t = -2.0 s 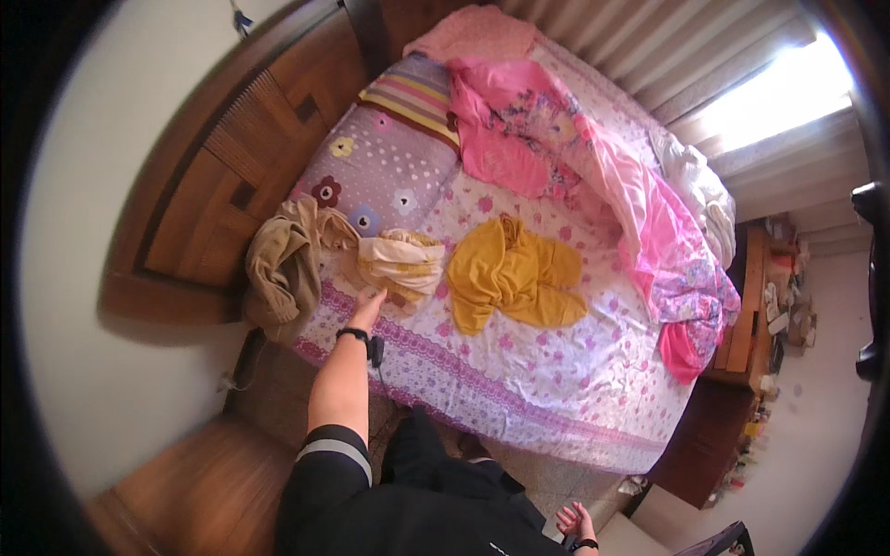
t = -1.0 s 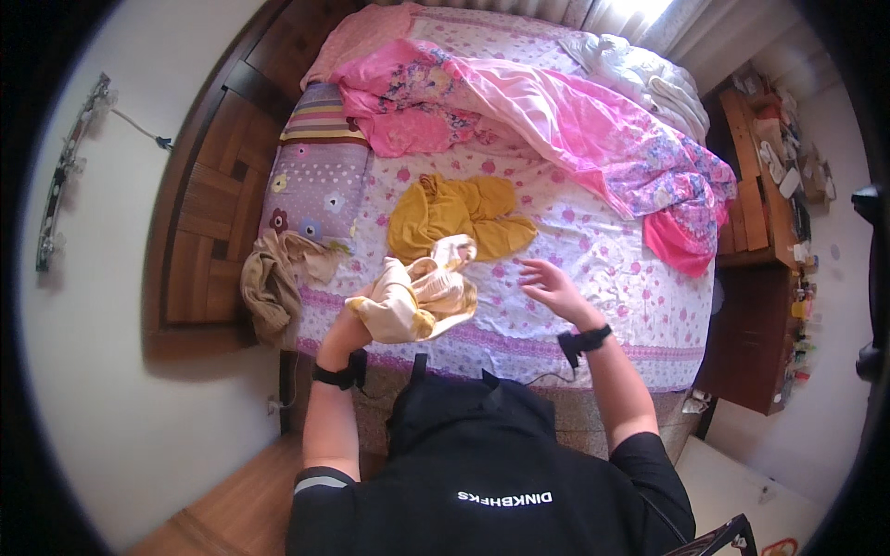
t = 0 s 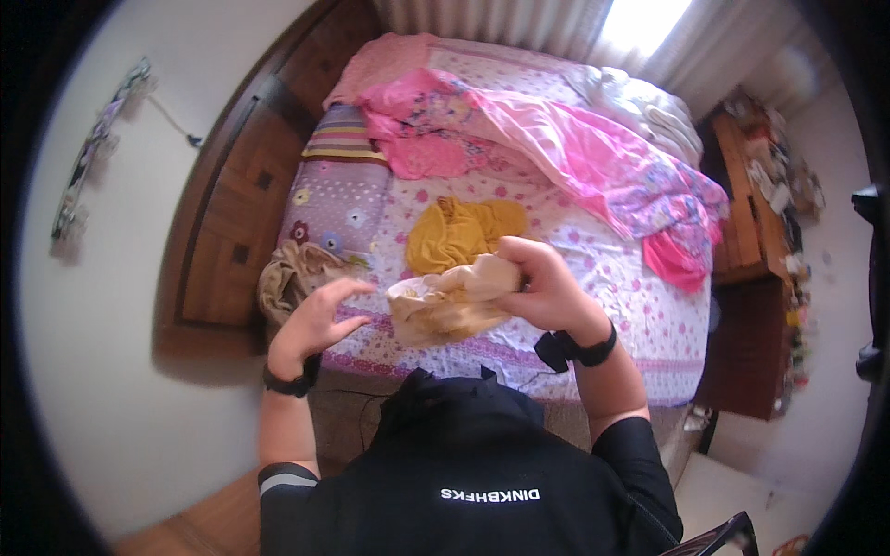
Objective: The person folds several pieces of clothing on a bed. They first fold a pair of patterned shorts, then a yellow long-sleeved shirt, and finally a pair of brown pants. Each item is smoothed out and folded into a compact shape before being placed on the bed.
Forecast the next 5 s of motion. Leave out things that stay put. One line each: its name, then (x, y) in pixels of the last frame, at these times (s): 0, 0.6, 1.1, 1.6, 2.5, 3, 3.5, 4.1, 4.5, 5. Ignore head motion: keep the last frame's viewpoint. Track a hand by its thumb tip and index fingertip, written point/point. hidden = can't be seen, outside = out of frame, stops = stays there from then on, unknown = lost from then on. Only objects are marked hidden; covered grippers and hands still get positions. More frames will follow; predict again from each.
sunflower patterned pants: (448, 302) (534, 328) (555, 180) (522, 261) (553, 297) (546, 322) (550, 292) (541, 269) (540, 319) (504, 274)
left hand: (370, 326)/(373, 289) (490, 310)/(499, 284) (296, 2)/outside (360, 192)/(346, 179) (320, 191)/(332, 170) (371, 239)/(345, 219) (362, 153)/(358, 96) (559, 180)/(552, 148) (371, 224)/(381, 201) (468, 183)/(464, 199)
right hand: (483, 296)/(491, 279) (651, 324)/(648, 307) (795, 174)/(803, 172) (723, 192)/(728, 177) (740, 251)/(748, 255) (676, 320)/(673, 299) (727, 237)/(734, 216) (561, 213)/(563, 194) (687, 281)/(684, 274) (557, 225)/(551, 226)

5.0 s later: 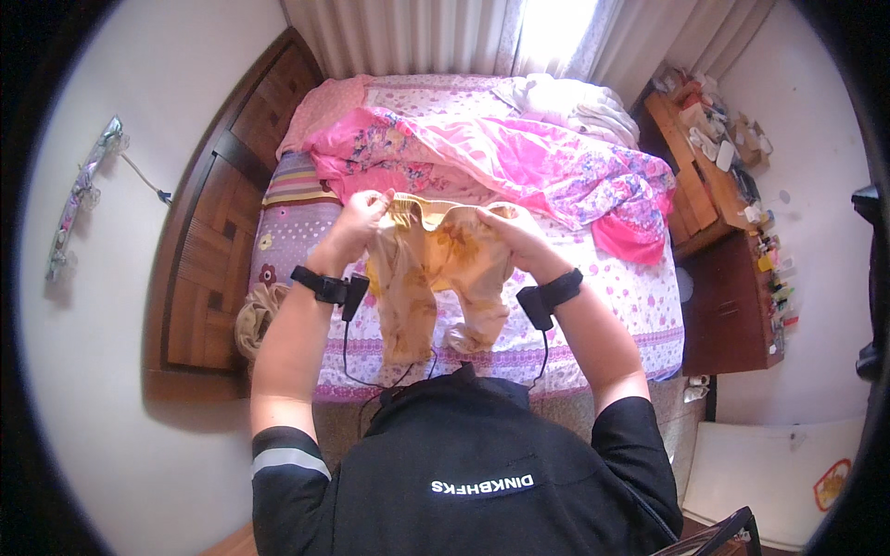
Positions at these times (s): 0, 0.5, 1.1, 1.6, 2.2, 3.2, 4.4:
sunflower patterned pants: (438, 264) (444, 283) (446, 286) (453, 295) (449, 294) (455, 191) (456, 288)
left hand: (394, 192)/(394, 207) (382, 232)/(388, 237) (368, 263)/(380, 255) (334, 285)/(329, 274) (313, 272)/(309, 264) (271, 131)/(294, 64) (405, 242)/(411, 230)
right hand: (479, 212)/(475, 216) (513, 218)/(508, 226) (535, 262)/(527, 260) (597, 269)/(594, 275) (578, 280)/(587, 273) (618, 120)/(621, 101) (495, 242)/(490, 240)

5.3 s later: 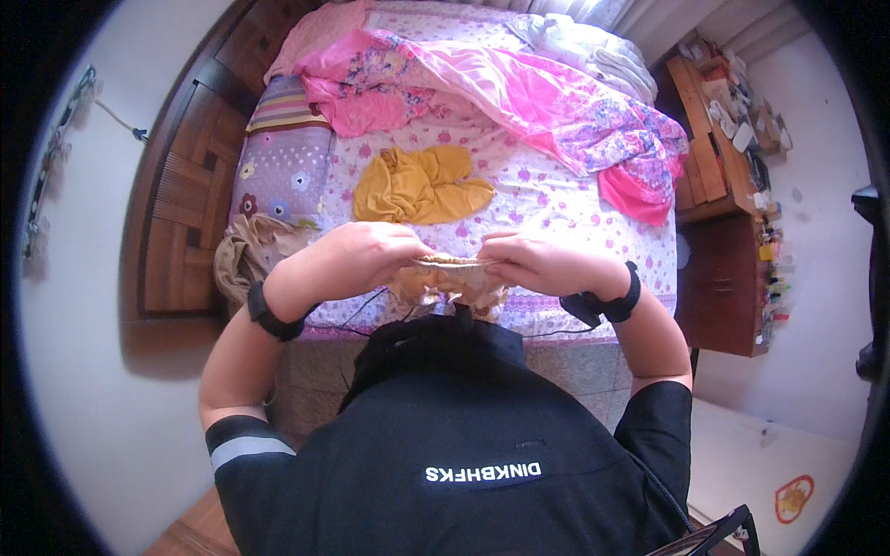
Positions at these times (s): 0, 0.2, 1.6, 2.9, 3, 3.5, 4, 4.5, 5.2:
sunflower patterned pants: (448, 282) (451, 287) (444, 272) (446, 193) (449, 175) (469, 58) (557, 160) (546, 167) (443, 91)
left hand: (411, 271)/(428, 256) (422, 288)/(440, 266) (437, 274)/(443, 245) (378, 108)/(386, 67) (369, 68)/(374, 23) unknown
right hand: (489, 279)/(478, 269) (479, 289)/(467, 280) (458, 267)/(459, 236) (582, 151)/(547, 87) (606, 112)/(567, 50) outside (631, 30)/outside (524, 194)/(531, 155) (493, 245)/(487, 233)

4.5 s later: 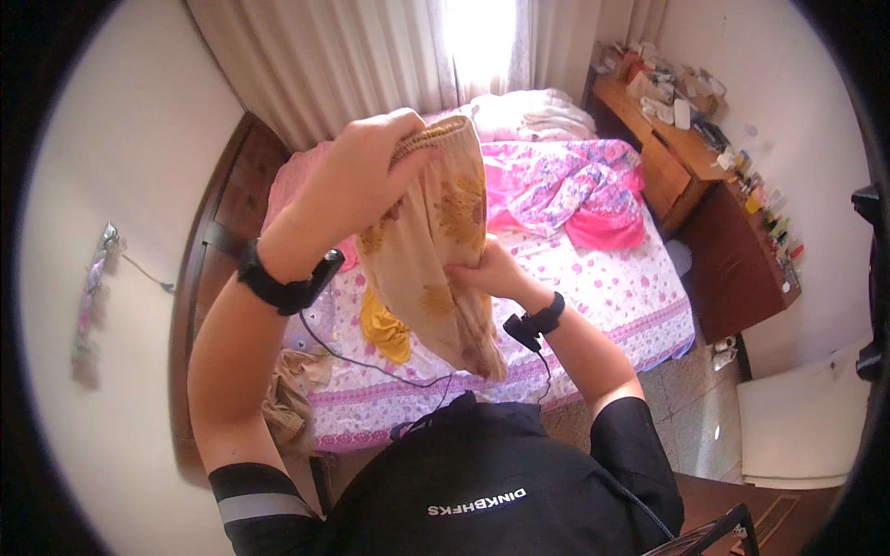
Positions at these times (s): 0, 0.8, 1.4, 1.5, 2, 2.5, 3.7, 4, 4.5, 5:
sunflower patterned pants: (431, 250) (357, 226) (541, 223) (537, 208) (393, 195) (514, 210) (657, 205) (554, 354) (529, 391) (551, 353)
left hand: (430, 153)/(420, 144) (338, 105)/(334, 90) (572, 159)/(564, 144) (578, 137)/(566, 123) (355, 49)/(332, 36) (518, 164)/(510, 142) (626, 193)/(629, 180) (513, 405)/(518, 399) (482, 447)/(494, 440) (540, 354)/(546, 343)
right hand: (448, 274)/(444, 243) (473, 325)/(466, 317) (536, 225)/(522, 187) (526, 255)/(511, 215) (505, 316)/(493, 308) (537, 211)/(511, 132) (692, 218)/(697, 200) (554, 425)/(553, 417) (514, 465)/(516, 455) (561, 373)/(562, 367)

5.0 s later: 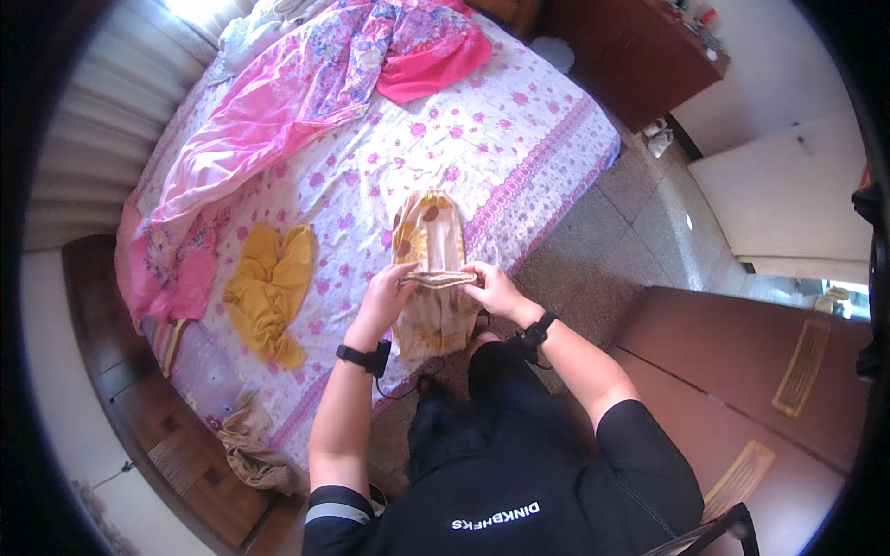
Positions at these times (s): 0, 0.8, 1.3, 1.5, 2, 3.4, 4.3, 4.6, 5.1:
sunflower patterned pants: (431, 271) (433, 271) (432, 271) (432, 272) (432, 268) (432, 233) (433, 234) (439, 238) (439, 239)
left hand: (415, 285)/(415, 265) (412, 342)/(400, 342) (406, 335)/(405, 331) (402, 335)/(391, 312) (402, 339)/(409, 322) (428, 241)/(419, 214) (406, 260)/(408, 261) (409, 267)/(414, 271) (402, 266)/(412, 275)
right hand: (461, 286)/(458, 275) (462, 312)/(468, 314) (463, 319)/(472, 308) (468, 323)/(485, 296) (475, 335)/(459, 322) (435, 245)/(427, 222) (452, 267)/(450, 255) (469, 261)/(470, 261) (475, 248)/(479, 256)

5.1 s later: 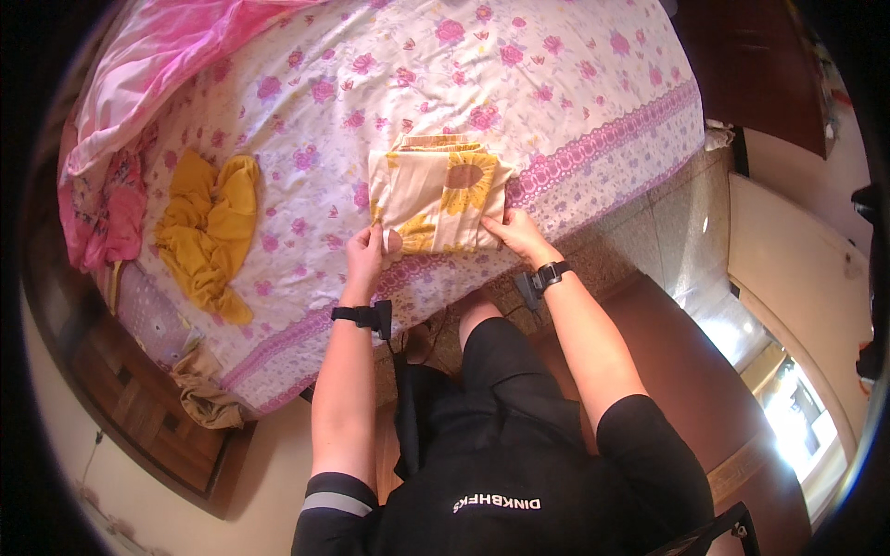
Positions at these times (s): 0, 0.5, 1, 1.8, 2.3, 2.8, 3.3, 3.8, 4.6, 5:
sunflower patterned pants: (438, 196) (440, 195) (453, 217) stops
yellow long-sleeved shirt: (207, 231) (207, 231) (207, 231) (207, 231) (183, 284) (176, 400) (159, 489) (147, 547) (116, 513) (102, 460)
left hand: (380, 222)/(391, 232) (407, 209)/(399, 204) (388, 264)/(380, 251) (249, 555)/(228, 553) (233, 453)/(221, 442) (217, 369)/(187, 359) (162, 509)/(154, 499) unknown
right hand: (484, 218)/(484, 223) (470, 204)/(466, 184) (520, 197)/(536, 186) (284, 309)/(291, 295) (217, 346)/(218, 328) (213, 542)/(192, 535) unknown

